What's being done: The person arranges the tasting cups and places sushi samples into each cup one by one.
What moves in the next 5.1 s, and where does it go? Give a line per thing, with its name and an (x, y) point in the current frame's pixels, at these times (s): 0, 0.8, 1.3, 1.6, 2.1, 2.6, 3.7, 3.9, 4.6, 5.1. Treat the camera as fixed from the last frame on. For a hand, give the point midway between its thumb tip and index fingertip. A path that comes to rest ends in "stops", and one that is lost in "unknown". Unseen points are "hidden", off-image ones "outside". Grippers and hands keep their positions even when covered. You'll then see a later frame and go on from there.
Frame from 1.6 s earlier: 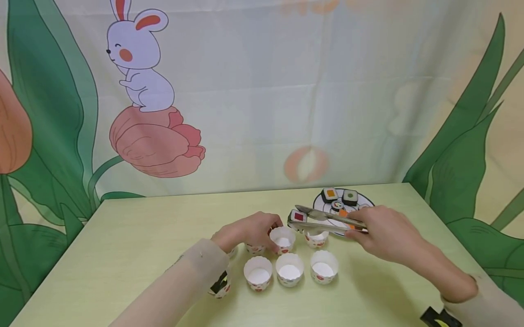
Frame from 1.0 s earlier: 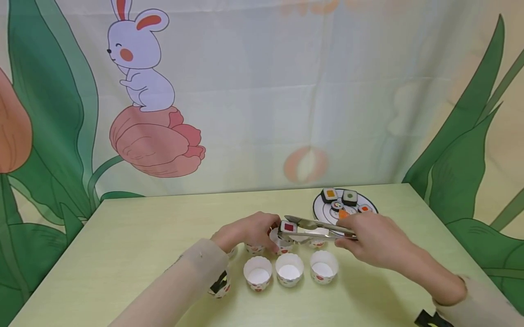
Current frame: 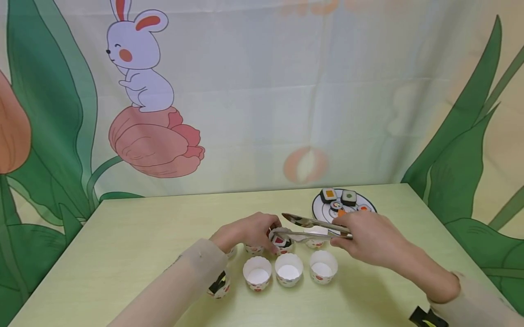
metal tongs: (316, 230) (340, 217) (356, 207) (362, 207) (374, 204) (379, 207) (379, 210) (379, 210) (381, 210) (374, 208)
round sushi roll with orange center: (363, 209) (363, 209) (363, 209) (363, 209) (363, 209) (363, 209) (364, 210) (364, 210) (364, 207) (352, 201)
left hand: (272, 232) (273, 232) (276, 230) (281, 226) (287, 223) (293, 223) (299, 226) stops
right hand: (318, 230) (338, 218) (354, 213) (360, 213) (372, 214) (376, 217) (374, 219) (374, 219) (376, 214) (370, 213)

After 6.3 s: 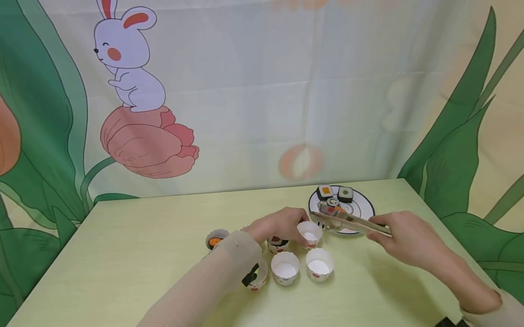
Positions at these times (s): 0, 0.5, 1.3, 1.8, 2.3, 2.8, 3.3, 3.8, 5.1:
metal tongs: (350, 222) (347, 226) (342, 229) (344, 226) (347, 222) (354, 213) (361, 206) (367, 201) (368, 198)
round sushi roll with orange center: (322, 216) (315, 221) (312, 227) (310, 237) stops
left hand: (298, 226) (298, 225) (297, 227) (298, 226) (296, 225) (295, 222) (288, 226) (278, 230) (218, 256)
right hand: (350, 223) (345, 226) (340, 229) (342, 226) (347, 223) (351, 217) (356, 212) (361, 208) (359, 204)

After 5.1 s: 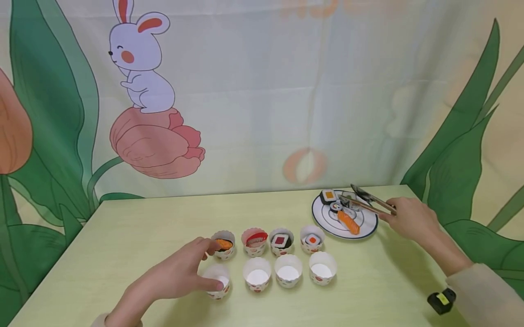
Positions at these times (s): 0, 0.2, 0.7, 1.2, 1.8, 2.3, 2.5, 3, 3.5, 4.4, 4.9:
metal tongs: (371, 203) (370, 203) (370, 203) (370, 203) (370, 204) (368, 201) (363, 201) (353, 203) (343, 208) (320, 223) (307, 233)
square sushi roll with green center: (349, 198) (349, 198) (349, 198) (349, 198) (349, 197) (346, 195) (342, 194) (328, 197) (317, 201) (291, 216) (277, 227)
left hand: (222, 256) (216, 263) (217, 267) (219, 267) (222, 264) stops
right hand: (363, 208) (363, 207) (363, 208) (364, 209) (365, 211) (364, 210) (361, 210) (351, 212) (342, 216) (323, 228) (312, 233)

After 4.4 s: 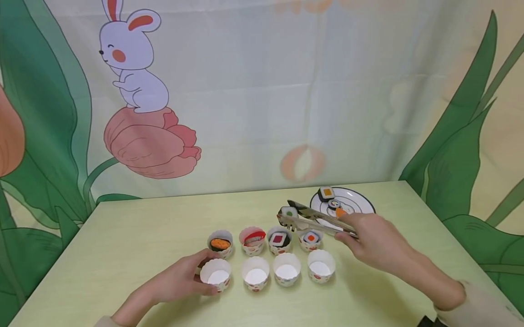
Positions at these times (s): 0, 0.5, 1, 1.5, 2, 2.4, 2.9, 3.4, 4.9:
metal tongs: (318, 221) (305, 231) (290, 240) (277, 248) (268, 255) (257, 260) (251, 263) (249, 266) (259, 257)
square sushi roll with green center: (288, 215) (274, 226) (260, 238) (246, 246) (236, 254) (226, 260) (219, 265) (216, 268) (217, 274)
right hand: (321, 226) (310, 232) (301, 243) (289, 247) (280, 252) (272, 255) (267, 258) (264, 261) (270, 252)

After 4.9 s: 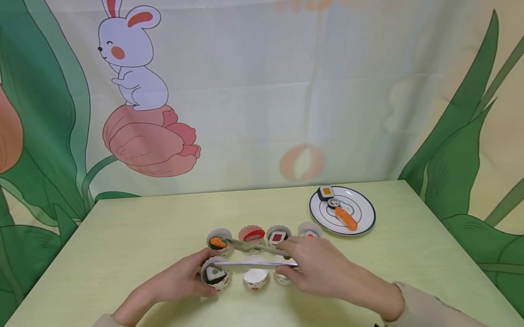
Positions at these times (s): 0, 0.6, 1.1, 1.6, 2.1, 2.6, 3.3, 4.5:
metal tongs: (258, 256) (273, 245) (288, 237) (301, 227) (314, 220) (327, 218) (348, 212) (371, 220)
left hand: (220, 262) (223, 260) (228, 258) (238, 256) (251, 252) (253, 256) (249, 258) (248, 258)
right hand: (270, 251) (283, 243) (294, 240) (304, 231) (316, 226) (325, 222) (345, 219) (367, 228)

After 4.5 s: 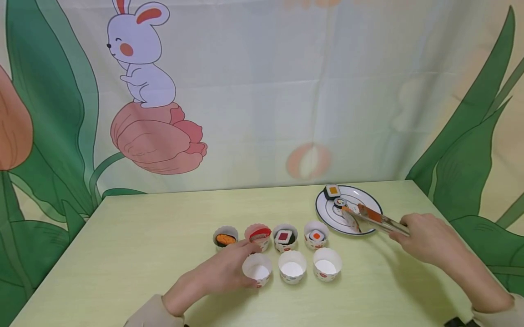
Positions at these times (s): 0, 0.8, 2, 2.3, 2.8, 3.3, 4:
metal tongs: (378, 221) (376, 219) (364, 217) (356, 222) (345, 226) (341, 228) (332, 235)
orange salmon nigiri: (352, 217) (351, 217) (336, 212) (322, 213) (310, 218) (305, 218) (294, 225)
right hand: (375, 229) (376, 228) (360, 225) (354, 227) (345, 230) (341, 232) (335, 238)

